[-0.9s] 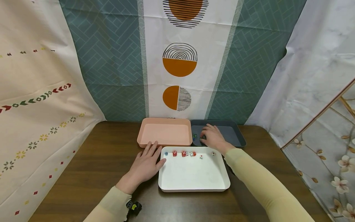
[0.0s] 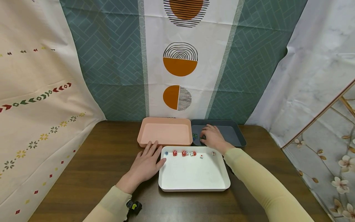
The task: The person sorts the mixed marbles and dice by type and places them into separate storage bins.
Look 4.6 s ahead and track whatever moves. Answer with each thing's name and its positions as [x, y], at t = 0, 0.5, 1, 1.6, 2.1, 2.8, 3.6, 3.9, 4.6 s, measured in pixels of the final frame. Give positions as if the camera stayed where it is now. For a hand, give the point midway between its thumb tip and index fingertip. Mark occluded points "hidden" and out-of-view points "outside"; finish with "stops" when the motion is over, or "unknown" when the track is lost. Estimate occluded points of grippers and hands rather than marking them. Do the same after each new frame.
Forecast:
right hand: [200, 140] [200, 140] [200, 140] [200, 141] [194, 143] [183, 147] [173, 151] [170, 152] [166, 154]

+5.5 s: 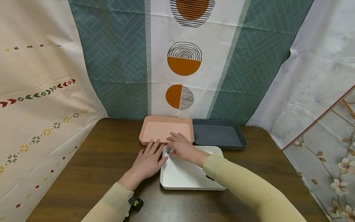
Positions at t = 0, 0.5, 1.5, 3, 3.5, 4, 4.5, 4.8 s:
right hand: [167, 153] [168, 155] [185, 148] [201, 140] stops

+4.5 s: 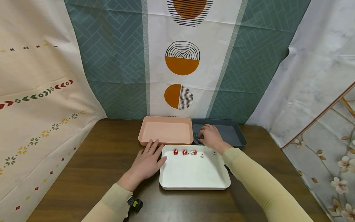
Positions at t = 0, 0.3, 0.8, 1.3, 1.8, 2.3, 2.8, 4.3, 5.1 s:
right hand: [198, 140] [198, 140] [199, 139] [201, 138] [203, 140] [206, 142] [209, 145] [212, 152] unknown

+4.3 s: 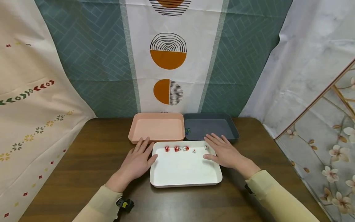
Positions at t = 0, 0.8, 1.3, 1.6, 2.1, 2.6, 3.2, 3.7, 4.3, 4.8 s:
left hand: [153, 149] [153, 150] [153, 150] [154, 149] [160, 148] [163, 151] stops

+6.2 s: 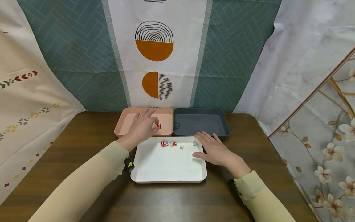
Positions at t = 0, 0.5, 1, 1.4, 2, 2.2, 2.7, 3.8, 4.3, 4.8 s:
red die with white pips: [159, 126] [162, 123] [166, 123] [168, 124] stops
left hand: [156, 129] [160, 126] [164, 125] [166, 126] [167, 127] [167, 127] [167, 124] [163, 130] unknown

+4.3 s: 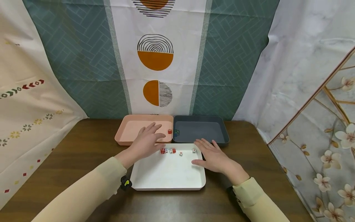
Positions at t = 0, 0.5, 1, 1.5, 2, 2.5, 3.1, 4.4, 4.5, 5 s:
red die with white pips: [163, 150] [163, 150] [163, 150] [163, 150] [162, 153] [162, 153] [161, 149] [160, 134] [160, 133] [160, 131]

